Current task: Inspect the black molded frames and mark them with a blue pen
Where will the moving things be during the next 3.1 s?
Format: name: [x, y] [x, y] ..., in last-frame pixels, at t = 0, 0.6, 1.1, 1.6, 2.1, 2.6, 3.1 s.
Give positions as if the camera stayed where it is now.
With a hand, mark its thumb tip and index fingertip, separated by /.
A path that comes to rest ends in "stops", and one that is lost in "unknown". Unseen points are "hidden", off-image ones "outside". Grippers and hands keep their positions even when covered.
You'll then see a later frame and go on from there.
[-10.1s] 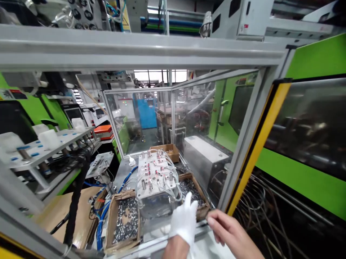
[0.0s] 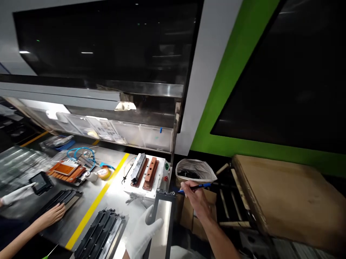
black molded frame: [161, 227] [166, 227] [165, 228] [161, 225] [157, 221] hidden hidden
blue pen: [195, 188] [203, 190] [184, 182] [203, 201] [189, 202] [203, 196] [211, 249]
right hand: [183, 183]/[183, 192] [190, 183]/[191, 193] [172, 181]/[173, 188] [189, 186]/[185, 182] [174, 194]/[175, 192] [192, 187]/[190, 179] [194, 230]/[193, 227]

